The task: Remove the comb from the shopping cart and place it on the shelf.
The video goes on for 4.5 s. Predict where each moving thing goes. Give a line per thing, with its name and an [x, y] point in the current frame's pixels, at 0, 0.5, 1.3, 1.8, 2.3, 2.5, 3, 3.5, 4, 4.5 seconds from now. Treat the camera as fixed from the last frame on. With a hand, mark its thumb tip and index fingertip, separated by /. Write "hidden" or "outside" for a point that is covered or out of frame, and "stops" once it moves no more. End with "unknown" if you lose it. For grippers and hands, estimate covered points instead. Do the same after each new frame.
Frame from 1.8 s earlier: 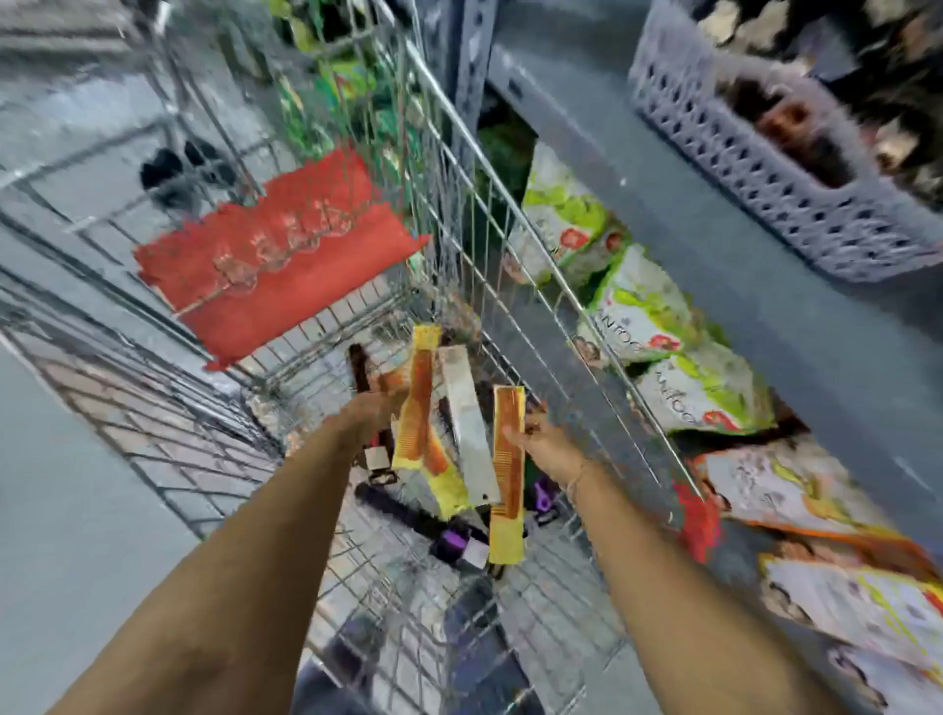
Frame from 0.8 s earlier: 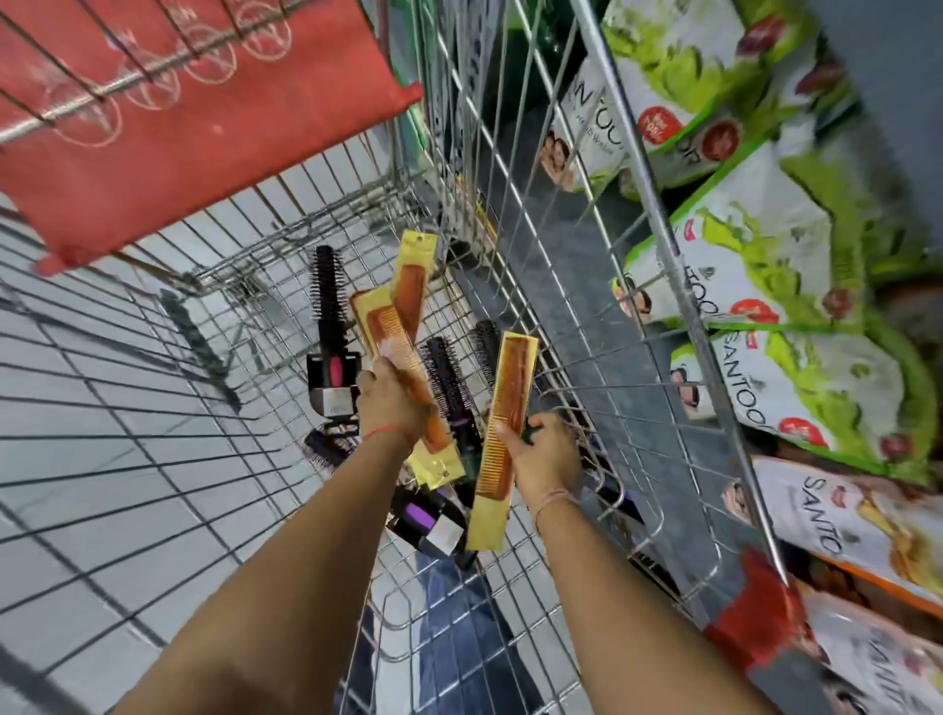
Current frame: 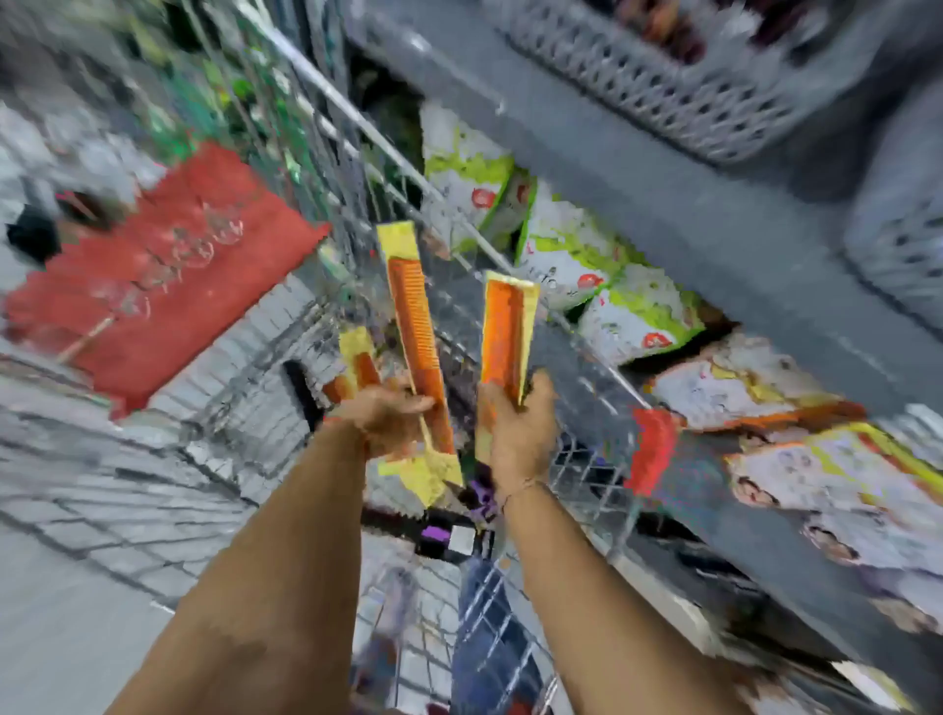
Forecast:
orange comb in yellow sleeve: [505, 361] hidden outside outside stops
orange comb in yellow sleeve: [420, 351] outside outside outside hidden hidden hidden hidden hidden hidden
orange comb in yellow sleeve: [362, 369] [362, 369] [362, 369] [362, 369] [362, 369] [362, 369] [362, 369] [375, 411] [393, 406] [376, 336]
orange comb in yellow sleeve: [401, 460] [401, 460] [401, 460] [401, 460] [401, 460] [401, 460] [401, 460] [388, 445] [383, 430] [326, 391]
left hand: [424, 404]/[431, 396] outside outside outside [394, 268]/[397, 301] [345, 373]/[339, 400] [366, 400]/[358, 403] [377, 444]/[372, 444] [382, 435]/[381, 438] [300, 396]/[312, 410]
right hand: [485, 378]/[506, 380] outside outside outside [448, 245]/[453, 258] [418, 351]/[434, 358] [433, 442]/[452, 384] [376, 435]/[381, 397] [375, 404]/[390, 384] [368, 348]/[379, 334]

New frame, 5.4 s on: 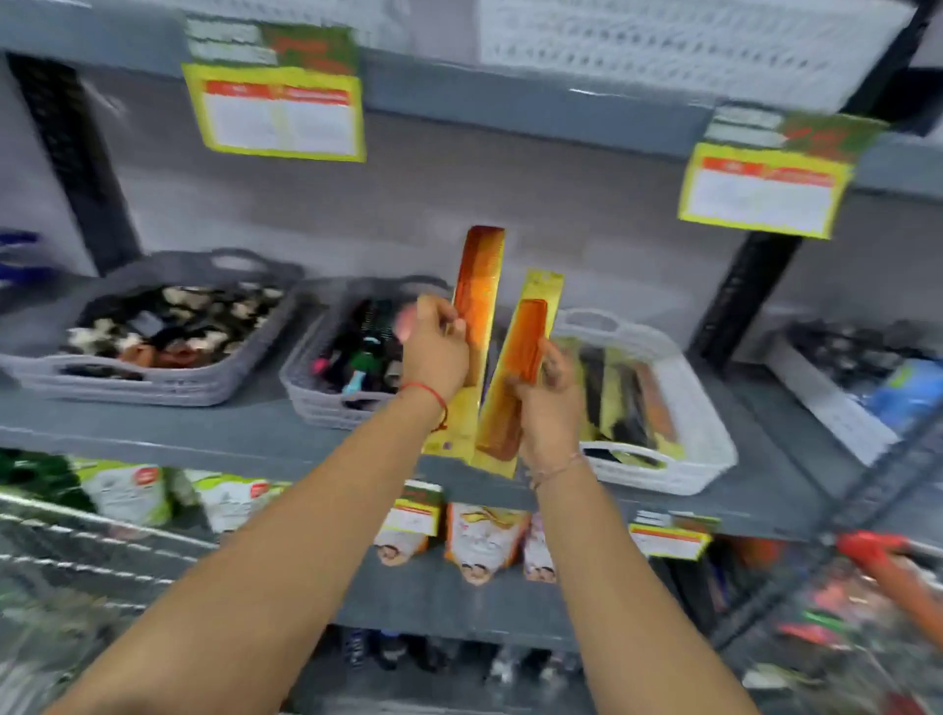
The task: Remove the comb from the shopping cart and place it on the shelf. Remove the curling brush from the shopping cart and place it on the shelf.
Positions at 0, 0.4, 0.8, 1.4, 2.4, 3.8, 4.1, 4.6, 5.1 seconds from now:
orange comb in yellow sleeve: [519, 372] [670, 397] [639, 406] hidden hidden [651, 409] stops
orange comb in yellow sleeve: [470, 336] [560, 373] [550, 393] hidden hidden [556, 387] stops
black and purple curling brush: outside outside outside outside outside [374, 331] [377, 341] hidden hidden
black and purple curling brush: [225, 674] [225, 674] [225, 674] [225, 674] [211, 669] [463, 340] [459, 345] [389, 350] hidden
left hand: [452, 322]/[454, 322] [558, 358]/[560, 347] [547, 376]/[531, 368] [69, 562]/[93, 574] outside [379, 339]/[367, 336] [383, 358]/[368, 337] [40, 543]/[37, 562] outside
right hand: [506, 384]/[529, 342] [672, 381]/[678, 378] [649, 400]/[651, 396] [110, 545]/[117, 519] [193, 701]/[192, 677] [466, 347]/[467, 349] [461, 380]/[476, 368] [119, 456]/[150, 432] outside/[132, 714]

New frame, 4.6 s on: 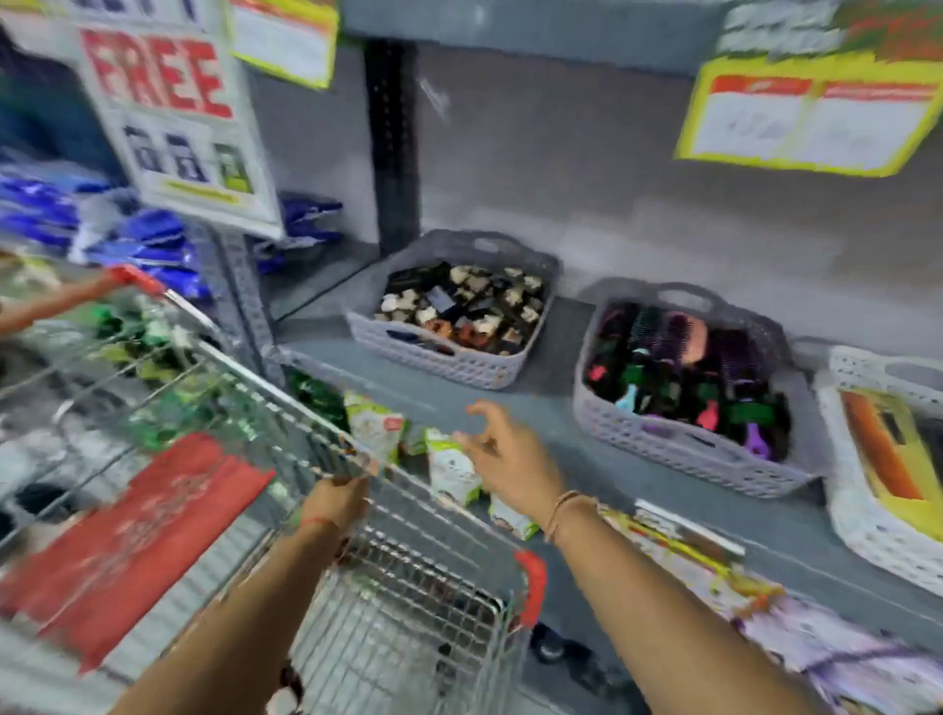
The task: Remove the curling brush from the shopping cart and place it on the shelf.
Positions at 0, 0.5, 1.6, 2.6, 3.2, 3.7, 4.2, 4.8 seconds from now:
black and pink curling brush: [255, 633] [255, 633] [322, 633] [296, 656] [280, 555] [637, 338] [710, 339] [699, 348]
black and purple curling brush: outside outside [361, 614] [348, 614] [418, 543] [693, 337] [739, 365] [736, 376]
left hand: [359, 478]/[365, 497] [305, 635]/[310, 652] [341, 646]/[320, 672] [303, 679]/[297, 706] [325, 594]/[338, 569] [595, 403]/[621, 407] [684, 361]/[666, 370] [666, 364]/[659, 363]
right hand: [453, 432]/[466, 412] [359, 638]/[372, 628] [379, 614]/[386, 609] [369, 653]/[378, 631] [391, 569]/[406, 549] [666, 388]/[701, 376] [740, 382]/[740, 397] [744, 401]/[753, 391]

